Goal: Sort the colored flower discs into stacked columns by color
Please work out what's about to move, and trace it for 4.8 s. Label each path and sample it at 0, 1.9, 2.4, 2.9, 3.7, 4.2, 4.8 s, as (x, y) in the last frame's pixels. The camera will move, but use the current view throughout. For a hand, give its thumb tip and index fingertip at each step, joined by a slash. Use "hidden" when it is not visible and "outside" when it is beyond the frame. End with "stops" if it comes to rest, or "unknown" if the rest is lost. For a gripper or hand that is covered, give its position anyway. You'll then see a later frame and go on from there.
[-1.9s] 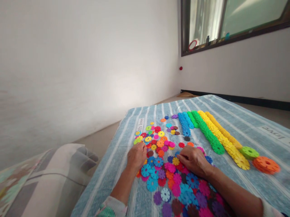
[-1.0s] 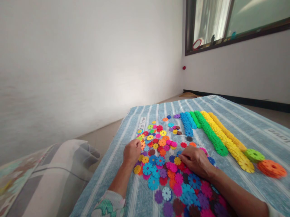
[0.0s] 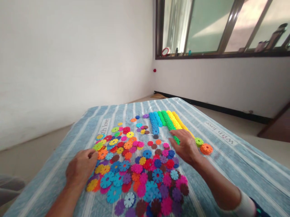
right hand: (171, 138)/(170, 135) (196, 142)/(192, 145) (196, 143)/(193, 145) (198, 143)/(195, 146) (207, 146)/(202, 137) (201, 152)/(195, 139) (201, 151)/(195, 145)

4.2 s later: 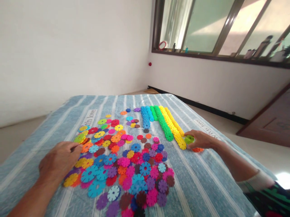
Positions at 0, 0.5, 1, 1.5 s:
right hand: (188, 147)/(183, 135) (189, 146)/(183, 141) (190, 147)/(184, 141) (196, 150)/(189, 136)

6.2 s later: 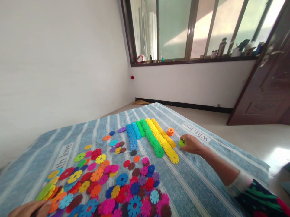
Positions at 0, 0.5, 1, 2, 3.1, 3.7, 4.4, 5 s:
stack of lime green flower discs: (182, 143) (176, 136) (177, 142) stops
golden yellow flower disc: (116, 192) (116, 192) (116, 192) (116, 192) (116, 192) (116, 192) (119, 199) (120, 190)
right hand: (184, 147)/(180, 142) (175, 140)/(174, 131) (181, 141)/(182, 131) (137, 196)/(135, 195) (136, 200)/(134, 205) (137, 199)/(136, 205) (137, 201)/(136, 205) (135, 198)/(132, 191)

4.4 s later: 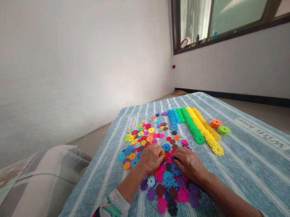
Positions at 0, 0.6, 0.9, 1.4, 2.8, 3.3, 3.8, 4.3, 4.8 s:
golden yellow flower disc: (162, 153) (164, 147) (172, 150) (185, 147) (222, 133) (219, 138) stops
left hand: (163, 155)/(162, 157) (162, 146)/(162, 151) (172, 150)/(173, 155) (171, 151)/(173, 155) (163, 146)/(164, 150) (159, 144)/(160, 148) (150, 140)/(152, 143) (154, 133)/(157, 132) (163, 129)/(165, 129)
right hand: (175, 159)/(174, 162) (174, 157)/(172, 152) (175, 153)/(172, 156) (192, 148)/(188, 151) (223, 135)/(218, 131) (180, 149)/(182, 156) (179, 155)/(181, 162) stops

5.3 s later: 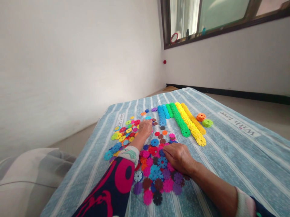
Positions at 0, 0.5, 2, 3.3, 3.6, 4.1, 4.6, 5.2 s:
golden yellow flower disc: (147, 123) (146, 123) (164, 142) (203, 131) (203, 132) (203, 132) (204, 134) (207, 137)
left hand: (153, 124)/(152, 123) (146, 125)/(147, 124) (167, 143)/(165, 139) (163, 140)/(164, 141) (163, 140)/(163, 141) (162, 140)/(164, 141) (162, 140)/(163, 142) (131, 133)/(133, 133)
right hand: (166, 151)/(168, 157) (165, 151)/(168, 157) (165, 147)/(162, 144) (207, 133)/(205, 134) (208, 133)/(205, 134) (207, 134)/(204, 131) (206, 134)/(206, 132) (207, 136)/(208, 135)

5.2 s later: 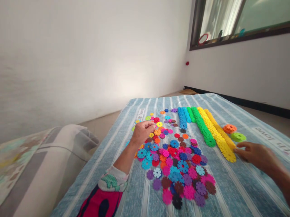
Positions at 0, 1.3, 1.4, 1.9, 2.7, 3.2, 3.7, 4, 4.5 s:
golden yellow flower disc: (134, 151) (134, 151) (134, 151) (134, 151) (133, 157) (133, 156) (133, 157) (162, 152) (185, 150)
left hand: (155, 126)/(156, 127) (140, 150)/(142, 149) (140, 150)/(142, 150) (138, 152)/(138, 150) (133, 157)/(132, 156) (133, 159)/(134, 156) (134, 157)/(130, 156) (163, 152)/(157, 152) (187, 152)/(183, 153)
right hand: (235, 148)/(236, 148) (187, 159)/(184, 159) (187, 158)/(184, 159) (187, 158)/(184, 158) (186, 158)/(183, 159) (187, 158)/(184, 159) (186, 156)/(185, 160) (182, 157)/(181, 157) (187, 153)/(185, 155)

